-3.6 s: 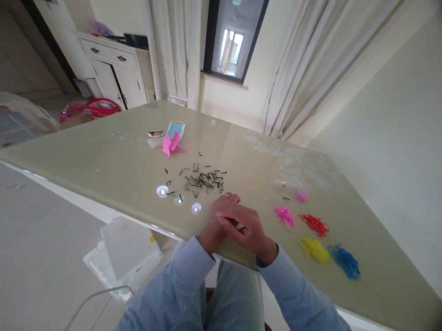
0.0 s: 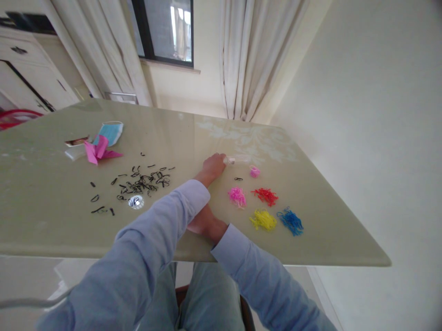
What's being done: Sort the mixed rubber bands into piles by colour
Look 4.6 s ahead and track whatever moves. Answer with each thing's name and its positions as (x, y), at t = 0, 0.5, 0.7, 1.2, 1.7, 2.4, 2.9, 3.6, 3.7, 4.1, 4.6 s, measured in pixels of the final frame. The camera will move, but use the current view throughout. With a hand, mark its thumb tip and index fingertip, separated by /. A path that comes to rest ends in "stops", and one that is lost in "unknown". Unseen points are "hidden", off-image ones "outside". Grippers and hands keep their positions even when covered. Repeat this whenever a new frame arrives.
black rubber band: hidden hidden hidden hidden (162, 183) (133, 201) (181, 194) (238, 178) stops
black rubber band: (112, 211) (112, 211) (112, 211) (112, 211) (112, 211) (112, 211) (112, 211) (112, 211) (112, 211) (112, 211) (120, 203)
left hand: (223, 163)/(225, 160) (219, 166)/(221, 158) (213, 168)/(215, 162) (154, 212)/(160, 210) (158, 209)/(165, 206) (155, 206)/(160, 204) (154, 206)/(159, 204) (155, 206)/(159, 203) (154, 206)/(159, 203) (154, 206)/(159, 204) (115, 212)/(119, 203)
right hand: (168, 213)/(163, 203) (171, 219)/(165, 213) (178, 215)/(176, 219) (177, 196)/(175, 197) (165, 183)/(166, 185) (143, 201)/(144, 205) (189, 193)/(194, 189) (244, 178)/(244, 180) (245, 176)/(247, 178) (206, 196)/(206, 199) (195, 203)/(194, 206)

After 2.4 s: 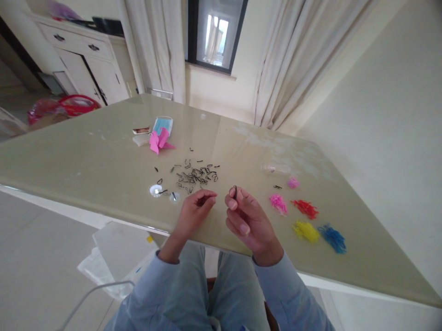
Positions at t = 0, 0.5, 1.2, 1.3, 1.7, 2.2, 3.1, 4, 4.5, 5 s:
black rubber band: (235, 191) (265, 192) (279, 186) (279, 187) (279, 187) (279, 187) (279, 187) (279, 187) hidden hidden
black rubber band: (173, 195) (173, 195) (173, 195) (173, 195) (173, 195) (180, 190) (200, 202) (278, 192) (279, 186) hidden
left hand: (215, 198)/(217, 197) (215, 198)/(216, 197) (215, 198)/(215, 196) (215, 198)/(215, 196) (215, 198)/(216, 197) (185, 196)/(185, 190) (201, 208)/(200, 214) (281, 196)/(277, 199) (279, 184)/(277, 187) (274, 180)/(273, 183)
right hand: (237, 192)/(232, 196) (269, 193)/(266, 190) (284, 188)/(283, 189) (285, 186)/(286, 188) (256, 197)/(255, 201) (243, 203)/(240, 205) stops

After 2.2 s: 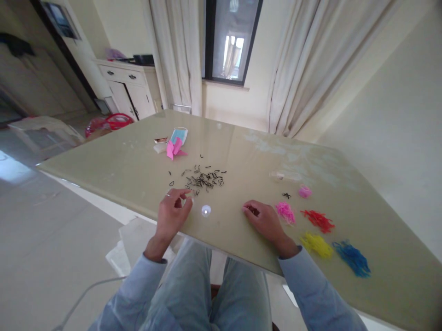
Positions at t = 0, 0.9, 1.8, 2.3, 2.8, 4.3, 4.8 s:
black rubber band: (188, 192) (202, 202) (279, 198) (288, 194) hidden hidden hidden
black rubber band: hidden hidden hidden hidden hidden (228, 175) (247, 178)
left hand: (190, 197)/(191, 192) (199, 206)/(199, 212) (279, 201)/(276, 205) (287, 191)/(285, 195) (281, 187)/(280, 190) (255, 204)/(258, 202) (254, 202)/(255, 203)
right hand: (245, 208)/(243, 210) (244, 209)/(242, 211) (245, 210)/(242, 209) (246, 213)/(245, 213) (244, 210)/(242, 211) (231, 174)/(231, 172) (251, 175)/(249, 176)

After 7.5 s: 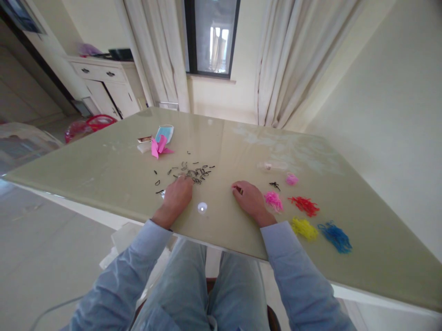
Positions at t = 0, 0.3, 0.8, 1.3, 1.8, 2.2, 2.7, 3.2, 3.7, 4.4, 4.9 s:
black rubber band: (189, 179) (206, 176) (247, 177) (280, 185) (277, 183) hidden hidden hidden hidden hidden hidden
black rubber band: hidden hidden hidden hidden hidden hidden hidden (209, 171) (210, 171) (225, 170) (241, 168)
left hand: (189, 182)/(191, 186) (207, 179)/(206, 185) (249, 178)/(246, 176) (276, 181)/(281, 183) (273, 179)/(274, 181) (255, 176)/(258, 175) (214, 203)/(211, 208) (206, 195)/(204, 202) stops
right hand: (235, 188)/(232, 189) (235, 189)/(231, 189) (234, 189)/(231, 191) (233, 190)/(224, 188) (228, 189)/(223, 187) (235, 191)/(232, 187) (218, 186)/(215, 183) (211, 171)/(209, 174) (212, 169)/(209, 173) (225, 171)/(226, 174) (243, 169)/(242, 172)

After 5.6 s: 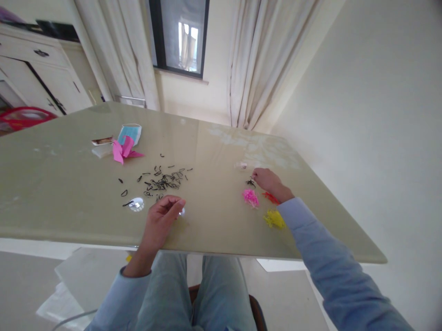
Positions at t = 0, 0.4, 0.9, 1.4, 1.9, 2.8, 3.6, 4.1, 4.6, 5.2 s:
black rubber band: hidden hidden hidden hidden hidden (156, 194) (230, 173) (249, 179) (250, 180) hidden
left hand: (184, 201)/(182, 206) (184, 201)/(182, 206) (184, 201)/(182, 206) (184, 202)/(182, 207) (171, 200)/(170, 204) (157, 194)/(157, 198) (227, 176)/(226, 180) (245, 176)/(243, 181) (235, 177)/(237, 179) (203, 202)/(207, 204)
right hand: (256, 177)/(253, 179) (256, 177)/(252, 179) (257, 182)/(252, 181) (255, 178)/(253, 179) (209, 203)/(207, 204) (210, 203)/(207, 203) (211, 204)/(208, 205) (211, 208)/(210, 207) (210, 204)/(207, 206) (204, 187)/(199, 185)

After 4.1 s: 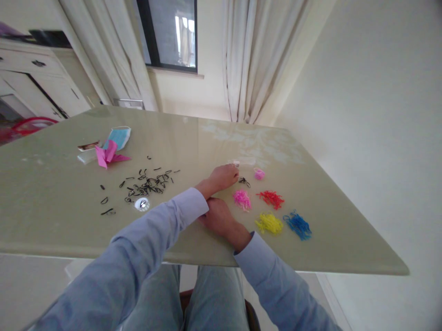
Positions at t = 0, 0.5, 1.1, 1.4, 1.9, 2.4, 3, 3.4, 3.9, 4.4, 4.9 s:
black rubber band: hidden hidden hidden (175, 179) (178, 178) (202, 172) (217, 172) (250, 170) (242, 179) stops
left hand: (237, 176)/(234, 181) (223, 178)/(226, 180) (187, 207)/(191, 209) stops
right hand: (198, 212)/(198, 211) (196, 209)/(194, 210) (189, 190)/(185, 188) (174, 181)/(175, 181) (178, 180)/(182, 184) (200, 176)/(203, 176) (220, 175)/(220, 174) (254, 170)/(253, 173) (247, 177)/(245, 181) (253, 184)/(252, 186) (255, 183)/(254, 187)

